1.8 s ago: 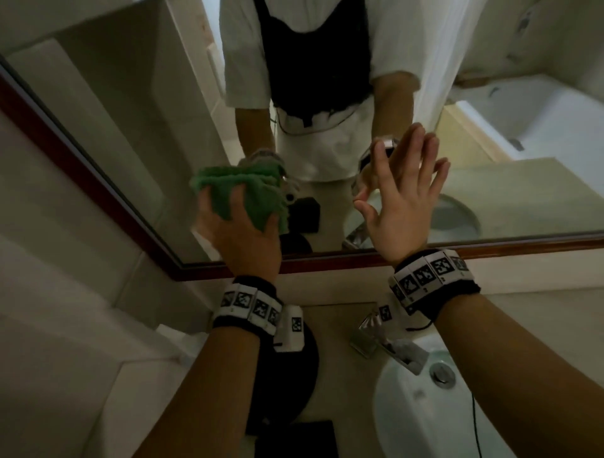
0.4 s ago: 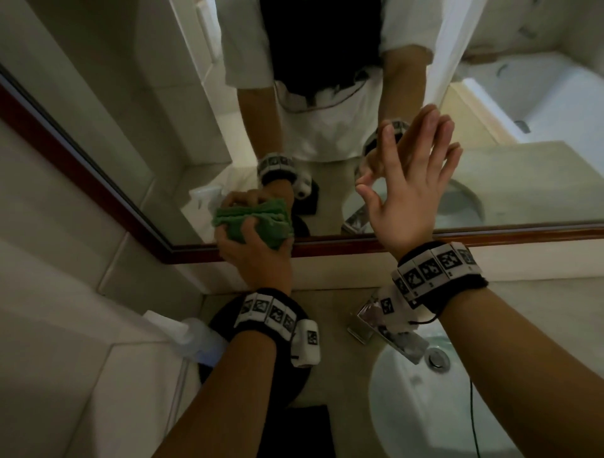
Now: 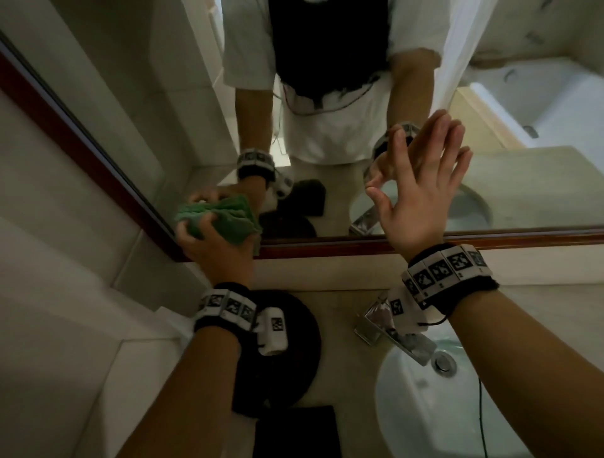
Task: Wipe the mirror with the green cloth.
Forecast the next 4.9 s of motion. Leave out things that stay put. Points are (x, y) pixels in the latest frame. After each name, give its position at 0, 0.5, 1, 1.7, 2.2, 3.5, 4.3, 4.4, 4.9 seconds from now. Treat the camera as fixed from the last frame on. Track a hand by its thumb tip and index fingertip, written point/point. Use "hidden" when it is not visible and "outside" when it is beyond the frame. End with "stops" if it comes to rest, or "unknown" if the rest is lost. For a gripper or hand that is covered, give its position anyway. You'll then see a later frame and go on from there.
green cloth: (219, 223) (196, 200) (318, 121) (498, 96) (327, 34) (326, 166) (316, 182) (310, 186) (340, 215)
left hand: (258, 233)/(215, 218) (225, 204)/(191, 192) (338, 149)/(322, 101) (276, 99)/(259, 47) (220, 112)/(213, 15) (273, 159)/(229, 109) (267, 168)/(231, 109) (263, 173)/(232, 112) (275, 209)/(241, 162)
right hand: (370, 180)/(404, 133) (372, 180)/(404, 134) (398, 188)/(412, 138) (465, 122)/(509, 50) (317, 77)/(320, 25) (306, 191)/(306, 181) (309, 206)/(294, 187) (298, 210)/(285, 196) (337, 235)/(321, 217)

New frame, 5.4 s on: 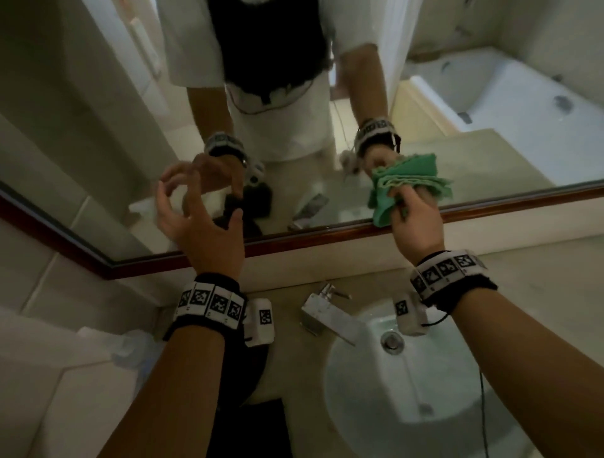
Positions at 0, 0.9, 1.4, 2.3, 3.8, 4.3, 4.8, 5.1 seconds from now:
green cloth: (408, 193) (360, 203) (535, 164) (480, 107) outside outside outside outside
left hand: (236, 210)/(195, 177) (263, 199)/(236, 160) (362, 152)/(341, 102) (334, 133)/(326, 68) (446, 53)/outside (444, 42)/outside (532, 28)/outside outside
right hand: (395, 210)/(391, 196) (355, 222)/(342, 209) (513, 177)/(515, 170) (447, 138)/(452, 113) outside outside outside outside

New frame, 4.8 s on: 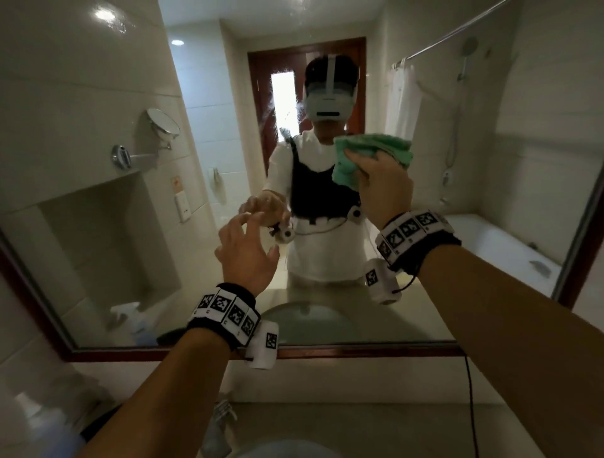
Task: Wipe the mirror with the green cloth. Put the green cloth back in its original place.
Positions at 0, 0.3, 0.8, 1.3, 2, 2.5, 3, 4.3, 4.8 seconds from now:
green cloth: (368, 157) (334, 209) (272, 278) (195, 354) (99, 414) (123, 436) (138, 421) stops
left hand: (276, 246)/(262, 217) (311, 233)/(300, 220) (257, 283)/(262, 273) (168, 353)/(183, 338) (67, 418)/(81, 396) (96, 443)/(111, 425) (123, 433)/(127, 419) outside outside
right hand: (354, 166)/(347, 149) (330, 221)/(320, 206) (274, 282)/(255, 261) (204, 344)/(214, 317) (107, 402)/(118, 374) (129, 429)/(134, 410) (139, 422)/(149, 403) outside outside

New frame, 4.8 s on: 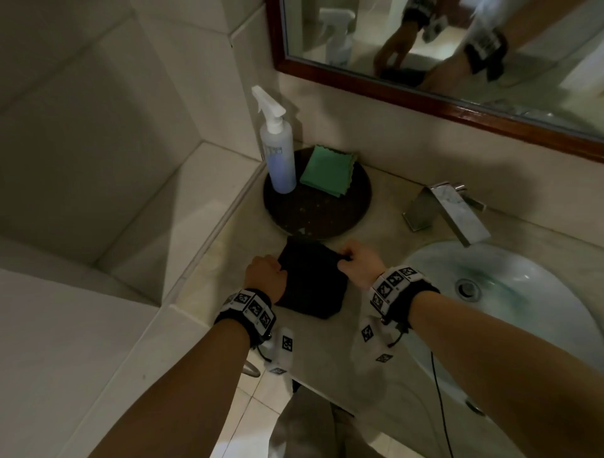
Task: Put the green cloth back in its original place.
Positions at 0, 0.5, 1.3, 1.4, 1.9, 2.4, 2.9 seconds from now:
black cloth: (311, 278) (311, 248) (315, 216) stops
left hand: (282, 269)/(277, 268) (301, 245)/(295, 225) (303, 206)/(301, 190) (301, 207)/(302, 193) (291, 208)/(294, 199) (292, 209)/(289, 199) (295, 203)/(292, 193)
right hand: (339, 262)/(338, 258) (316, 228)/(319, 217) (338, 187)/(339, 185) (338, 193)/(341, 190) (337, 194)/(341, 194) (340, 200)/(342, 193) (342, 206)/(340, 194)

